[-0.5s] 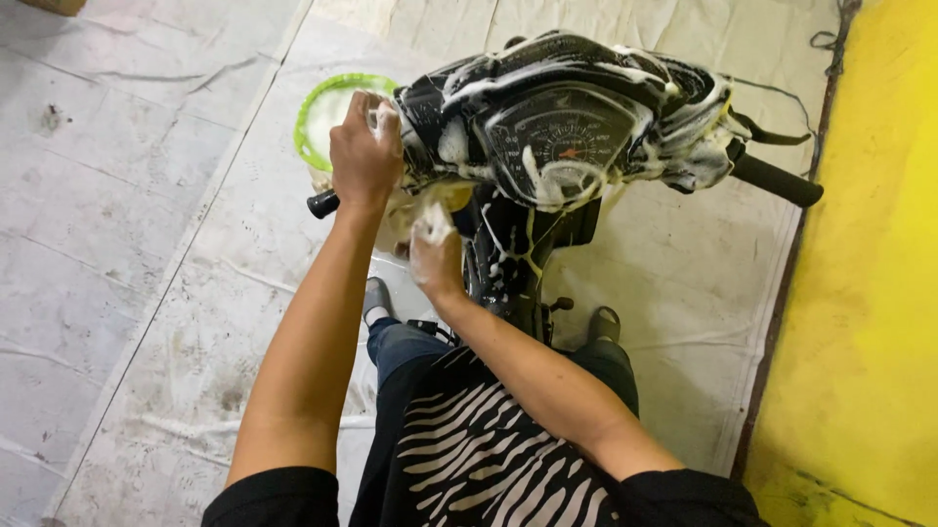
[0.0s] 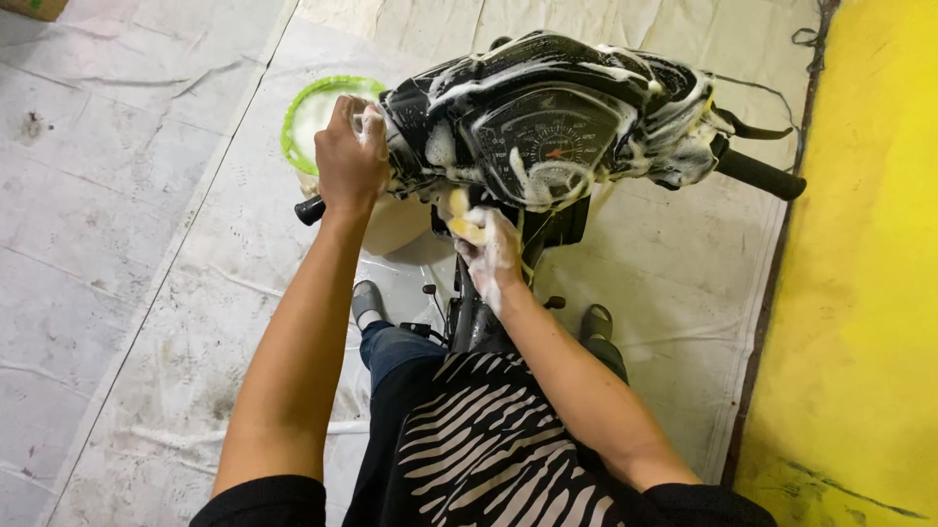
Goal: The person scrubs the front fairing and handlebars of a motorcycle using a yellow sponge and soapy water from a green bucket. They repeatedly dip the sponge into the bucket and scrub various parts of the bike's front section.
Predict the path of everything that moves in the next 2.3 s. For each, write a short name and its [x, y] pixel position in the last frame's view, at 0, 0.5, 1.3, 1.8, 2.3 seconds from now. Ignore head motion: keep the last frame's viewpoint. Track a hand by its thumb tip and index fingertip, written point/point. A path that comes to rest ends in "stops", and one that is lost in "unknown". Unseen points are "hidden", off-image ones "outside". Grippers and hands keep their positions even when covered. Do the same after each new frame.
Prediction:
yellow sponge: [465, 221] [472, 213] [471, 200] [472, 200] [561, 214]
right hand: [480, 208]/[473, 210] [484, 200]/[473, 193] [480, 205]/[481, 199] [492, 200]/[482, 189] [587, 205]/[576, 193]

